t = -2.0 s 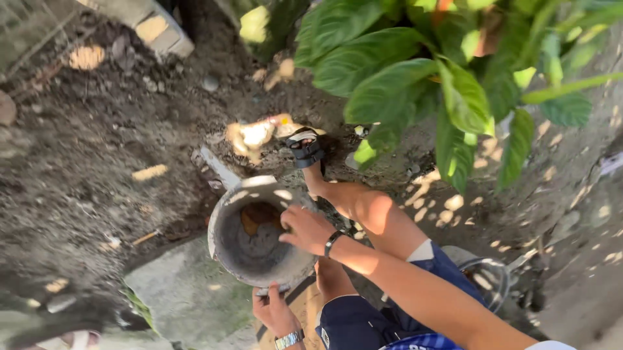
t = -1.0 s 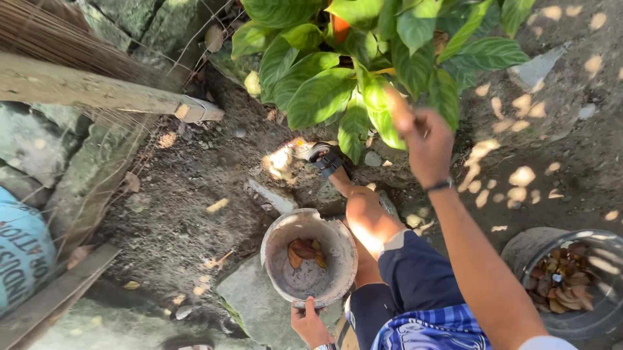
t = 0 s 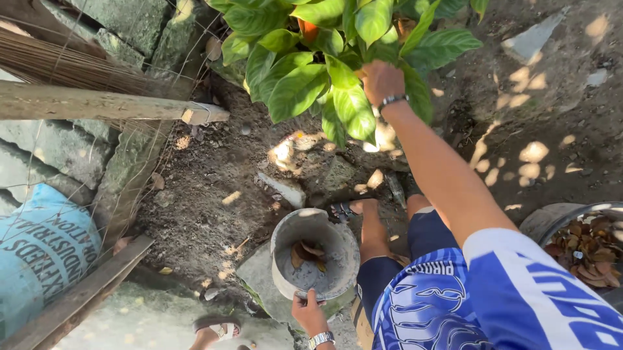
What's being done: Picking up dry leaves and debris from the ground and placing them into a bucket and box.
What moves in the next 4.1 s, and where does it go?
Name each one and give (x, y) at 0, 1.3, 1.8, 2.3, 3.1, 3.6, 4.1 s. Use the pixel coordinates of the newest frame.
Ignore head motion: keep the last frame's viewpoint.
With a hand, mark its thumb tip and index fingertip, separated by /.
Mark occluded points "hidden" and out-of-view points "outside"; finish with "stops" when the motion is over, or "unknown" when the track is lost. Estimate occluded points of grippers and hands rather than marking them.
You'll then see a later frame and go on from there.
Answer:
grey bucket with broken rim: (314, 256) (432, 258) (426, 248) (424, 236) (428, 194) (420, 200) (421, 208)
orange-brown dry leaf: hidden (403, 29) hidden hidden (454, 160) hidden hidden
left hand: (311, 289)/(311, 289) (454, 296)/(449, 297) (446, 287)/(444, 285) (439, 274)/(438, 273) (442, 232)/(441, 232) (445, 238)/(442, 237) (442, 241)/(443, 241)
right hand: (362, 76)/(365, 75) (438, 38)/(434, 27) unknown

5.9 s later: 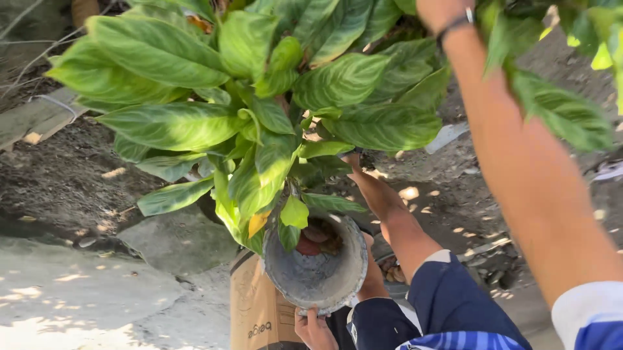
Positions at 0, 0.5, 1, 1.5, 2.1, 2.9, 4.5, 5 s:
grey bucket with broken rim: (314, 261) (304, 263) (365, 283) (477, 262) outside (608, 232) outside outside
short dark stick: hidden (363, 150) (368, 322) (540, 165) outside stops
left hand: (312, 304)/(309, 299) (315, 318)/(312, 312) (394, 339)/(391, 334) (488, 327)/(489, 331) outside outside outside outside

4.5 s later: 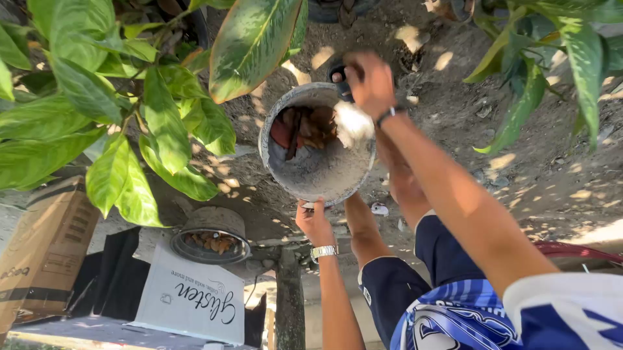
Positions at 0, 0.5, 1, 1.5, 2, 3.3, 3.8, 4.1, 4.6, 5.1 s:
grey bucket with broken rim: (317, 144) (331, 147) (317, 145) (309, 163) (279, 168) (239, 112) (240, 116) (239, 118) (248, 111) (245, 113)
broad brown dry leaf: hidden hidden hidden hidden hidden hidden hidden hidden outside (258, 82)
left hand: (319, 200)/(317, 196) (331, 194)/(329, 190) (321, 193)/(319, 190) (311, 207)/(309, 204) (280, 203)/(279, 201) (218, 138)/(206, 142) (223, 143)/(209, 149) (225, 143)/(208, 151) (225, 142)/(208, 142) (218, 139)/(205, 132)

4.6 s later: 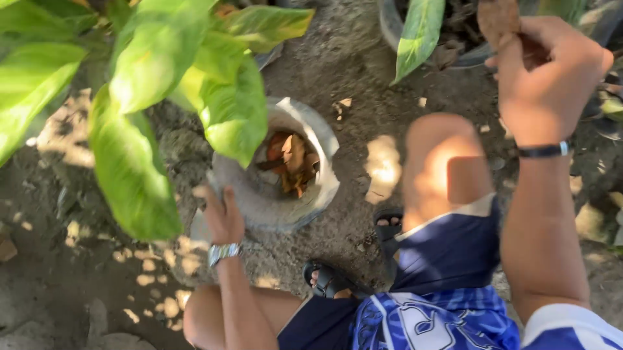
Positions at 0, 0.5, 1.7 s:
broad brown dry leaf: (498, 19) (295, 149) (295, 149)
left hand: (226, 189)/(202, 187) (223, 173)/(207, 167) (226, 176)/(201, 175)
right hand: (509, 46)/(497, 35) (431, 73)/(428, 68) (403, 14)/outside

